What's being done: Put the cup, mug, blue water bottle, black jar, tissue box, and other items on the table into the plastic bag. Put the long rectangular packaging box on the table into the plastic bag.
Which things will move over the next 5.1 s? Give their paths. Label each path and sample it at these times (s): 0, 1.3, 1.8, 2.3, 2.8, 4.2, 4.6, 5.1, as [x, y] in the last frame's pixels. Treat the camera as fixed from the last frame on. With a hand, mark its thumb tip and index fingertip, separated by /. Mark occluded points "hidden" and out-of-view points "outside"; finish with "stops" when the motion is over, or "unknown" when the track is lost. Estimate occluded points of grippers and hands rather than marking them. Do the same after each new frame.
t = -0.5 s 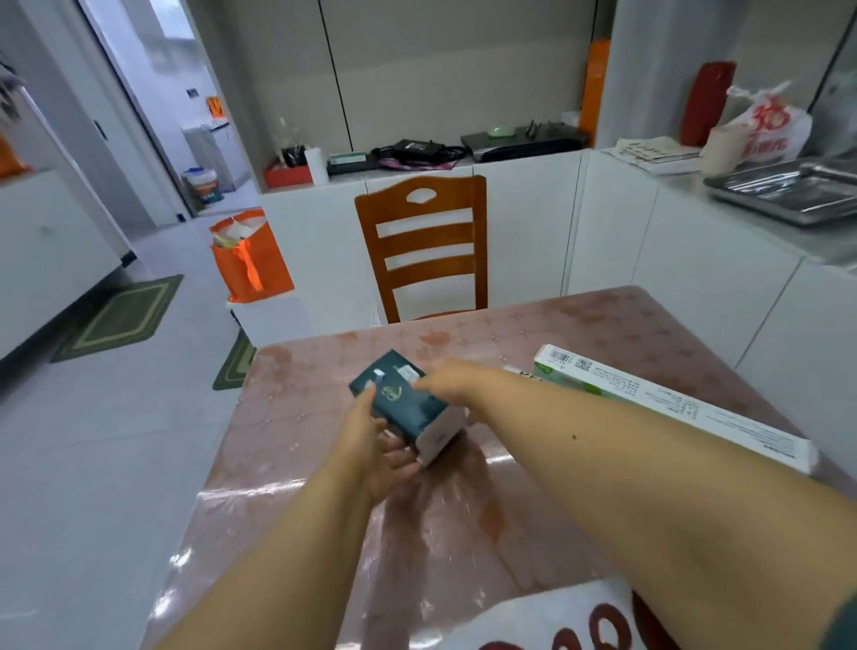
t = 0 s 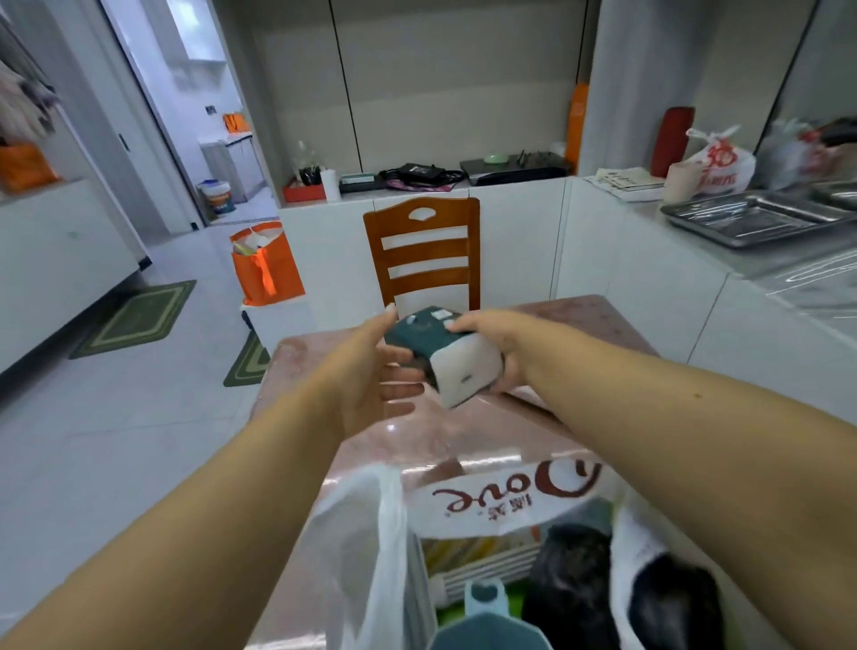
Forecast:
dark green and white tissue pack: [443, 354] [470, 449] [464, 448] [490, 431] stops
white plastic bag with cartoon face: [502, 563] outside outside outside outside [477, 459] stops
long white box and plastic wrap roll: [536, 398] [536, 398] [536, 398] [536, 398] [536, 398] [536, 398] [596, 380] [595, 349]
left hand: [401, 314]/[422, 362] [311, 366]/[420, 448] [394, 380]/[452, 408] [552, 435]/[520, 438] [574, 433]/[560, 517] [410, 256]/[423, 321] [433, 272]/[441, 325] [437, 264]/[443, 312]
right hand: [442, 331]/[460, 344] [593, 382]/[603, 405] [550, 375]/[552, 377] [546, 571]/[527, 571] outside/[856, 283] [588, 348]/[603, 351] [557, 408]/[578, 353] [563, 384]/[570, 315]

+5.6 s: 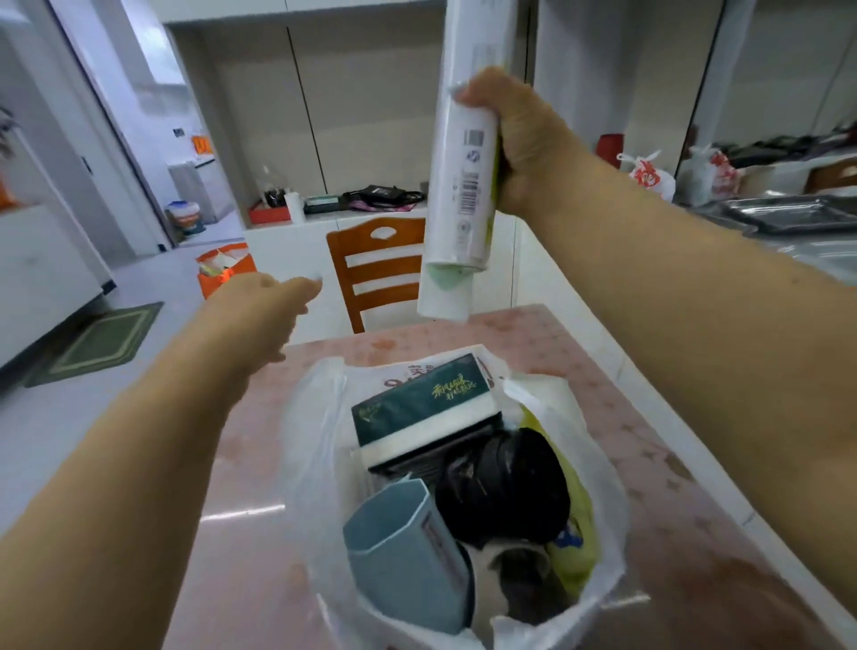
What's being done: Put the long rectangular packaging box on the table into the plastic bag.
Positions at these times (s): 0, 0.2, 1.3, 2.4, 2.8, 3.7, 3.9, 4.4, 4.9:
white plastic bag with cartoon face: [455, 509] [455, 509] [451, 528] [457, 524] [456, 530] [456, 527] [468, 520] [460, 526] [446, 523]
long white box and plastic wrap roll: [467, 147] [429, 150] hidden [492, 474] [492, 474] [492, 474] [463, 438] [429, 447] [417, 405]
left hand: [320, 273]/[314, 313] [320, 314]/[339, 404] [190, 341]/[278, 367] [360, 364]/[387, 402] [372, 365]/[384, 386] [525, 370]/[456, 327] [572, 450]/[544, 364] [513, 401]/[508, 375] [260, 345]/[257, 306]
right hand: [445, 105]/[446, 110] [415, 119]/[418, 117] [403, 422]/[351, 262] [562, 330]/[622, 310] [591, 320]/[593, 354] [587, 305]/[576, 301] [615, 268]/[608, 275] [570, 213]/[548, 254] [577, 182]/[547, 230]

